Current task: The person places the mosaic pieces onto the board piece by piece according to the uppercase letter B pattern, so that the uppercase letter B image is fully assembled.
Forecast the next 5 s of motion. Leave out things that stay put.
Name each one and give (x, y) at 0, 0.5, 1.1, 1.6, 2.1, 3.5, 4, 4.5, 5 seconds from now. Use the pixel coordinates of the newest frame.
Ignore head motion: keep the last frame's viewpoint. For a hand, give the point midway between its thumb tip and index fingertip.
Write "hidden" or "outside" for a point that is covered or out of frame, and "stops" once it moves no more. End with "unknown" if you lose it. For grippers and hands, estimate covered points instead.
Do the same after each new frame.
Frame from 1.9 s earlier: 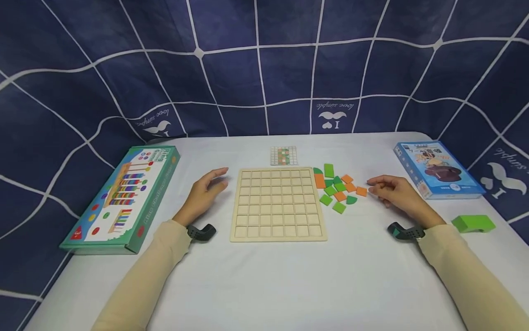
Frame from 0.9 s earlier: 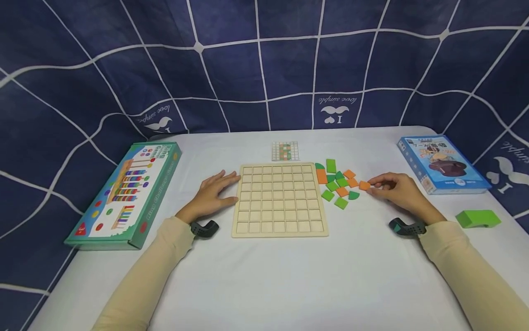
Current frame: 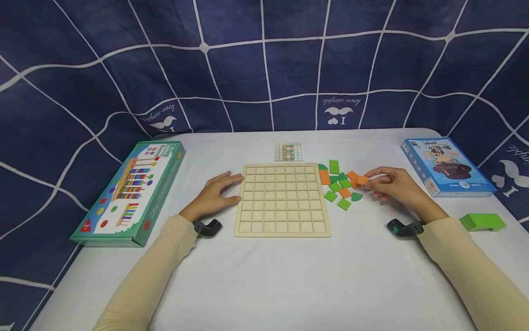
orange square tile: (361, 180) (347, 177) (324, 171) (306, 169) (290, 167) (271, 175) stops
right hand: (367, 182) (349, 178) (327, 172) (308, 170) (291, 167) (271, 175) (270, 178) (269, 175) (290, 154)

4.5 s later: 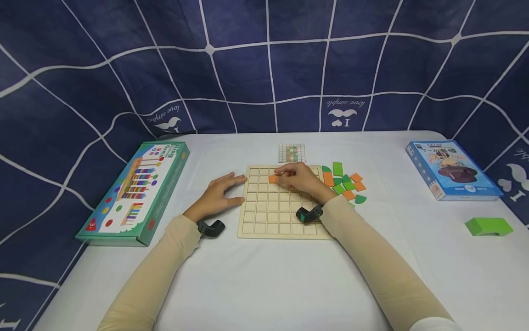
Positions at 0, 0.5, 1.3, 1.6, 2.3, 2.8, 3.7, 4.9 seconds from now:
light green square tile: (337, 165) (337, 165) (337, 165) (337, 165) (341, 164) (341, 164) (348, 153) (317, 156)
right hand: (273, 176) (293, 155) (343, 148) (345, 154) (347, 158) (344, 164) (349, 154) (318, 155)

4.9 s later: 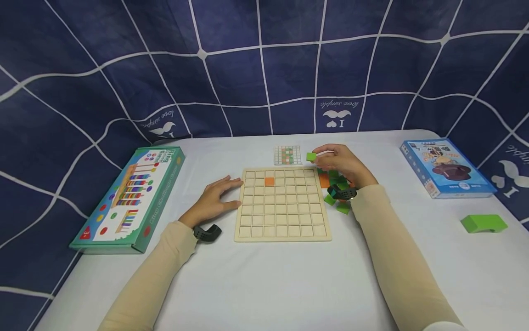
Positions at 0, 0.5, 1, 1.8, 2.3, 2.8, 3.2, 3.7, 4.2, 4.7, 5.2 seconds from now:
light green square tile: (312, 157) (295, 162) (280, 167) (279, 182) stops
right hand: (313, 157) (296, 163) (281, 167) (280, 184) (280, 184) (287, 172) (307, 162) (319, 168) (318, 174) (321, 172) (319, 164)

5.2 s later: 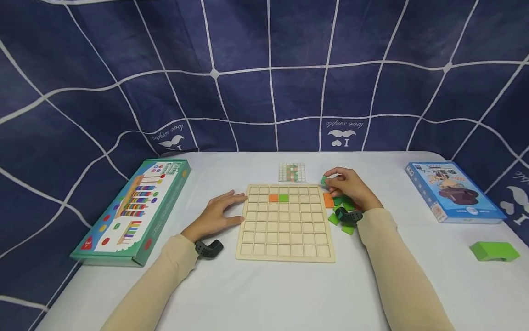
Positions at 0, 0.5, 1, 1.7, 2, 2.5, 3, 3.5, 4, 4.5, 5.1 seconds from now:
dark green quarter-circle tile: (324, 181) (311, 179) (299, 188) (293, 195) stops
right hand: (323, 180) (313, 180) (300, 187) (292, 194) (291, 194) (291, 196) (294, 188) (325, 175) (342, 180) (341, 186) (341, 188)

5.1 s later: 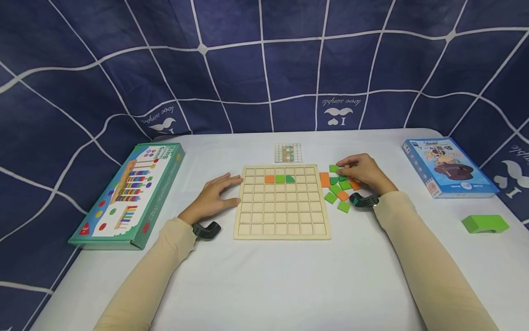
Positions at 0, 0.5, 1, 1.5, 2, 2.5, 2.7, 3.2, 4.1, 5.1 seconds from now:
light green square tile: (334, 168) (334, 166) (327, 162) (310, 162) (295, 165) (274, 170) (271, 171) (269, 180) (269, 187) (269, 187)
right hand: (337, 169) (337, 167) (330, 163) (313, 164) (296, 166) (275, 170) (272, 172) (270, 181) (269, 188) (300, 173)

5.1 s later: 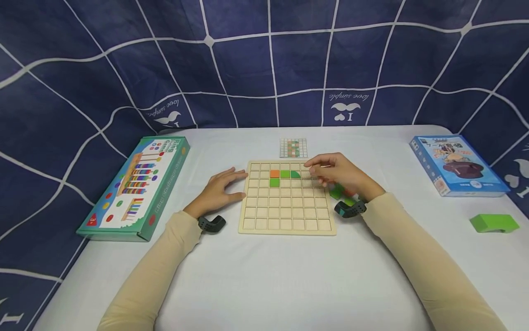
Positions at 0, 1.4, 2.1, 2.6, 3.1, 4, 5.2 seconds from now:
orange square tile: hidden (360, 173) (358, 172) (358, 166) (356, 160) (329, 163) (295, 170)
right hand: (306, 169) (362, 165) (361, 172) (362, 168) (359, 162) (332, 164) (296, 172)

